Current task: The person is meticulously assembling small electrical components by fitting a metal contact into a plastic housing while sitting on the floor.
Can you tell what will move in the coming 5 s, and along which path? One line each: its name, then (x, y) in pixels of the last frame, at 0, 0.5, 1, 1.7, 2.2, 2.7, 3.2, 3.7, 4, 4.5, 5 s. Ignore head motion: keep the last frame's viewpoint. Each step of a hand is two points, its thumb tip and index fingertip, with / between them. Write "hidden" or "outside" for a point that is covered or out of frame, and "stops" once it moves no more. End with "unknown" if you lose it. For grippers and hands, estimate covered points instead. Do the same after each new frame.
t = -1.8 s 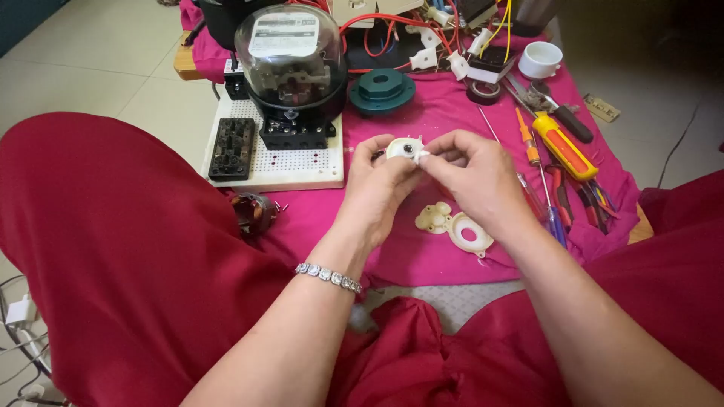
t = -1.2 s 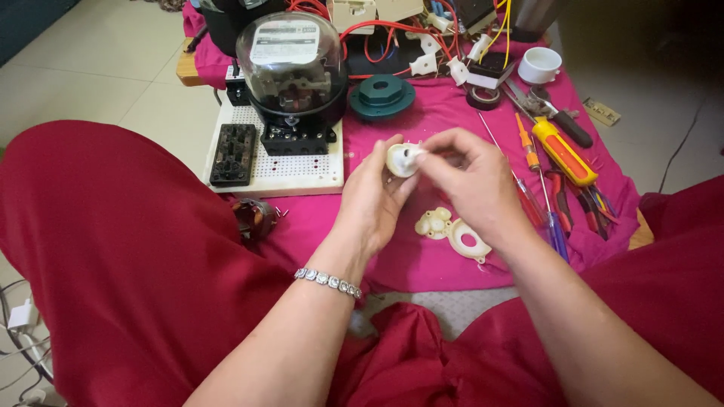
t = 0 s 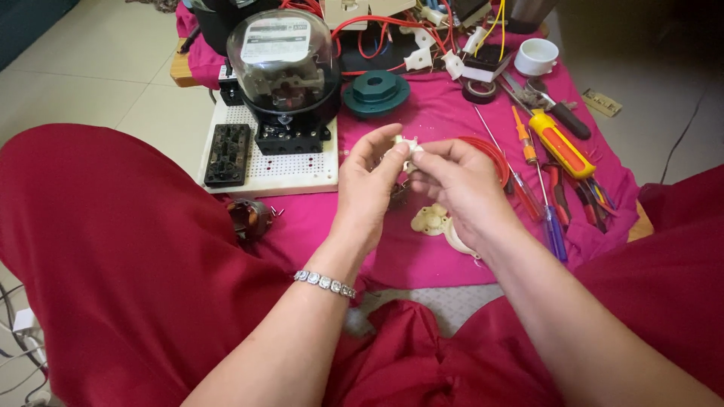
cream plastic gear wheel: (404, 153) (405, 150) (406, 153) (406, 146) (399, 150) (413, 158) (421, 158) (420, 158) (414, 152) (417, 154) (411, 154)
small white tissue wad: (414, 149) (415, 153) (420, 153) (440, 139) (424, 138) (415, 141) (426, 137) (428, 142) (419, 141) (420, 142) (414, 151)
left hand: (405, 146)/(396, 125) (406, 142)/(398, 122) (396, 136)/(397, 126) (394, 134)/(399, 128) (374, 135)/(403, 153) (406, 139)/(414, 149) (416, 141)/(422, 153) (414, 136)/(417, 147) (404, 135)/(406, 145) (407, 140)/(408, 140) (399, 138)/(406, 147)
right hand: (414, 154)/(419, 152) (423, 148)/(423, 149) (427, 146)/(423, 146) (444, 131)/(451, 126) (426, 141)/(433, 124) (427, 140)/(421, 129) (436, 136)/(434, 128) (434, 138)/(434, 130) (420, 150)/(426, 137) (428, 152)/(424, 141) (419, 159)/(413, 150)

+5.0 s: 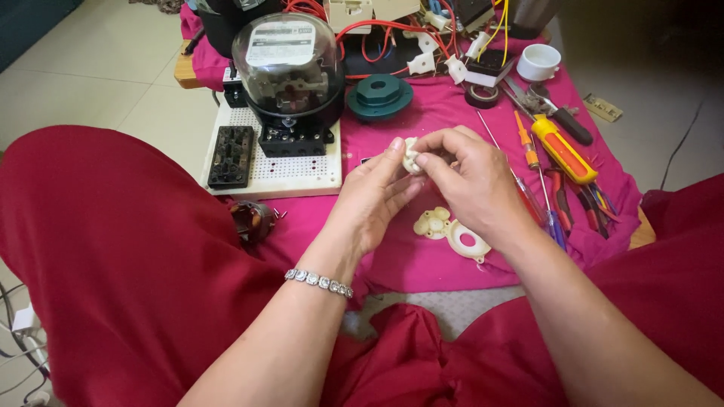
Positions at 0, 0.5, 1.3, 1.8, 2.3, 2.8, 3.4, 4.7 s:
cream plastic gear wheel: (412, 156) (410, 147) (420, 148) (419, 147) (429, 161) (428, 162) (427, 154) (420, 161)
small white tissue wad: (415, 154) (424, 154) (431, 148) (439, 154) (438, 152) (440, 150) (442, 164) (423, 161)
left hand: (400, 141)/(407, 149) (402, 140)/(404, 132) (418, 148)/(414, 131) (408, 141)/(412, 130) (417, 147)/(425, 143) (418, 149)/(424, 147) (430, 153)/(422, 130) (411, 147)/(416, 142)
right hand: (421, 162)/(414, 152) (430, 157)/(424, 150) (431, 153)/(439, 146) (441, 151)/(443, 144) (444, 152)/(442, 139) (448, 150)/(448, 139) (440, 158)/(444, 157) (430, 161)/(419, 149)

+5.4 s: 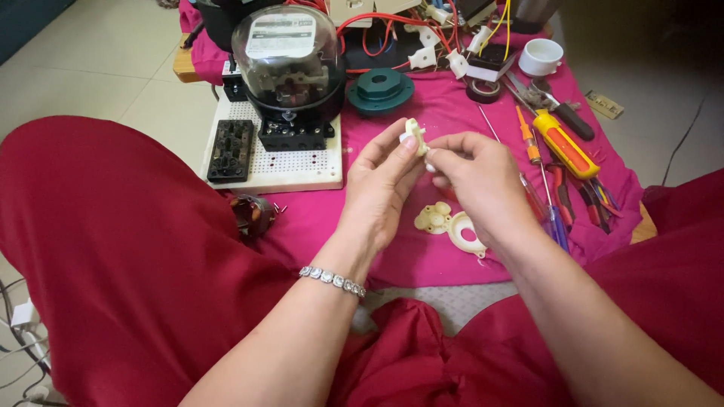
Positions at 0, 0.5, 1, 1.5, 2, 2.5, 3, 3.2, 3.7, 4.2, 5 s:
cream plastic gear wheel: (413, 138) (412, 142) (412, 141) (362, 131) (367, 146) (363, 147) (369, 152) (408, 155) stops
small white tissue wad: (429, 161) (426, 167) (425, 150) (479, 117) (440, 122) (427, 129) (426, 131) (429, 130) (429, 134) (436, 144) (440, 145)
motor stator with copper coils: (252, 213) (252, 213) (252, 213) (252, 213) (252, 213) (252, 213) (252, 213) (252, 213) (252, 213) (300, 208) (367, 202)
left hand: (415, 138)/(405, 123) (419, 147)/(404, 128) (406, 142)/(405, 130) (360, 128)/(351, 119) (364, 151)/(365, 130) (361, 151)/(357, 133) (376, 163)/(371, 141) (334, 130)/(337, 114) (343, 164)/(344, 155) (281, 228)/(253, 208) (377, 222)/(362, 185)
right hand: (429, 157)/(427, 147) (424, 158)/(426, 156) (410, 158)/(412, 144) (486, 111)/(494, 108) (446, 115)/(453, 114) (434, 122)/(441, 120) (433, 124)/(440, 123) (437, 123)/(444, 122) (435, 129)/(441, 129) (441, 139)/(448, 141) (443, 139)/(451, 142)

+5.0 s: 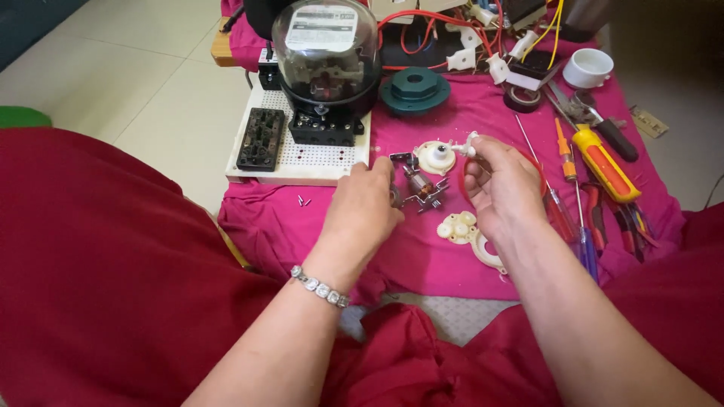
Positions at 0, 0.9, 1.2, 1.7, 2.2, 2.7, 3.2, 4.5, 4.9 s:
small white tissue wad: (468, 145) (480, 142) (488, 141) (462, 193) (507, 171) (517, 165) (510, 163) (491, 138) (488, 144)
motor stator with copper coils: (391, 197) (372, 203) stops
metal bearing bracket: (402, 158) (402, 158) (402, 158) (402, 158) (402, 158) (402, 158) (409, 157) (478, 142) (471, 141)
left hand: (398, 219)/(386, 181) (296, 206)/(302, 203) (311, 209)/(315, 205) (438, 195)/(448, 196) (457, 188)/(465, 180) (456, 200)/(460, 190) (396, 158)/(405, 156) (469, 144)/(470, 126) (451, 143)/(454, 120)
right hand: (472, 140)/(481, 142) (486, 134)/(495, 137) (495, 134)/(503, 137) (466, 184)/(464, 180) (516, 166)/(514, 159) (528, 160)/(529, 154) (518, 159)/(519, 154) (505, 138)/(499, 124) (499, 144)/(499, 127)

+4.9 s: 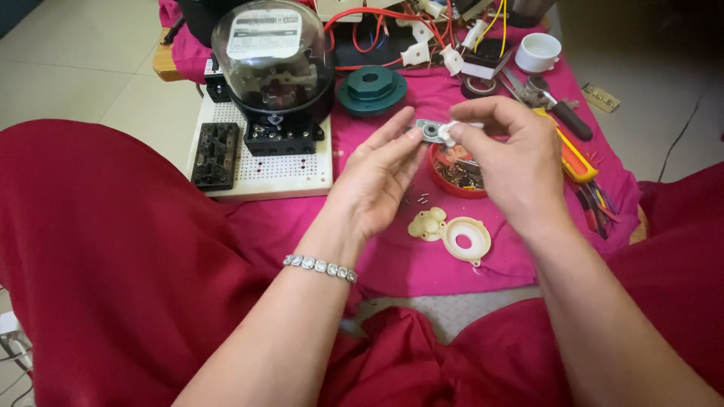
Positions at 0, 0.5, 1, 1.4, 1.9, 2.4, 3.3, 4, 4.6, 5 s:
small white tissue wad: (448, 133) (439, 128) (449, 130) (452, 135) (460, 124) (436, 128) (428, 133) (429, 128) (443, 136) (439, 137)
metal bearing bracket: (430, 131) (422, 133) (427, 137) (436, 137) (439, 137) (423, 143) hidden hidden (421, 139) (415, 135)
left hand: (412, 135)/(414, 112) (416, 140)/(417, 120) (425, 142)/(418, 122) (436, 147)/(428, 125) (444, 143)/(436, 120) (439, 145)/(426, 120) (416, 131)/(410, 125) (418, 131)/(412, 123) (434, 142)/(423, 125) (428, 137)/(417, 121)
right hand: (459, 133)/(456, 115) (442, 141)/(439, 105) (461, 121)/(453, 116) (461, 127)/(467, 120) (464, 126)/(467, 113) (444, 136)/(438, 121) (435, 138)/(431, 126) (435, 139)/(435, 129) (446, 134)/(446, 132) (440, 136)/(440, 135)

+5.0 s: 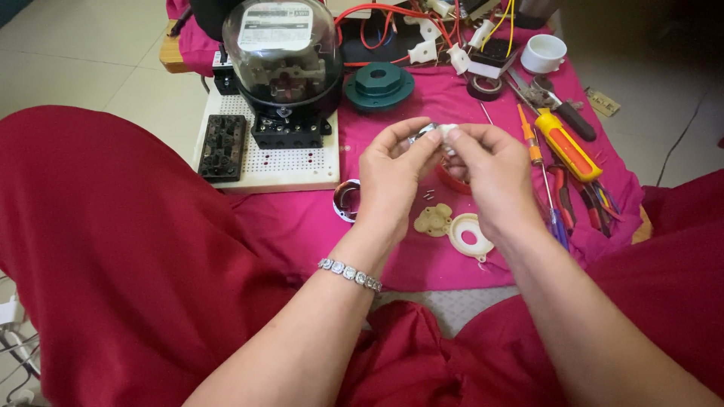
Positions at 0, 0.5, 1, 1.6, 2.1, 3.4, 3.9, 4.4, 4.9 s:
small white tissue wad: (448, 135) (451, 131) (456, 122) (438, 128) (440, 128) (446, 132) (434, 139) stops
metal bearing bracket: (425, 132) (430, 124) (443, 131) (421, 136) (425, 130) (443, 148) (422, 148) (429, 157) (430, 158)
left hand: (438, 134)/(427, 118) (428, 126)/(419, 113) (442, 130)/(435, 118) (436, 135)/(421, 116) (433, 130)/(423, 116) (439, 147)/(425, 124) (417, 131)/(415, 128) (422, 134)/(421, 132) (424, 138)/(422, 137)
right hand: (449, 134)/(449, 133) (453, 130)/(453, 128) (459, 126)/(460, 120) (448, 136)/(445, 130) (449, 136)/(446, 130) (454, 132)/(449, 130) (442, 144)/(438, 133) stops

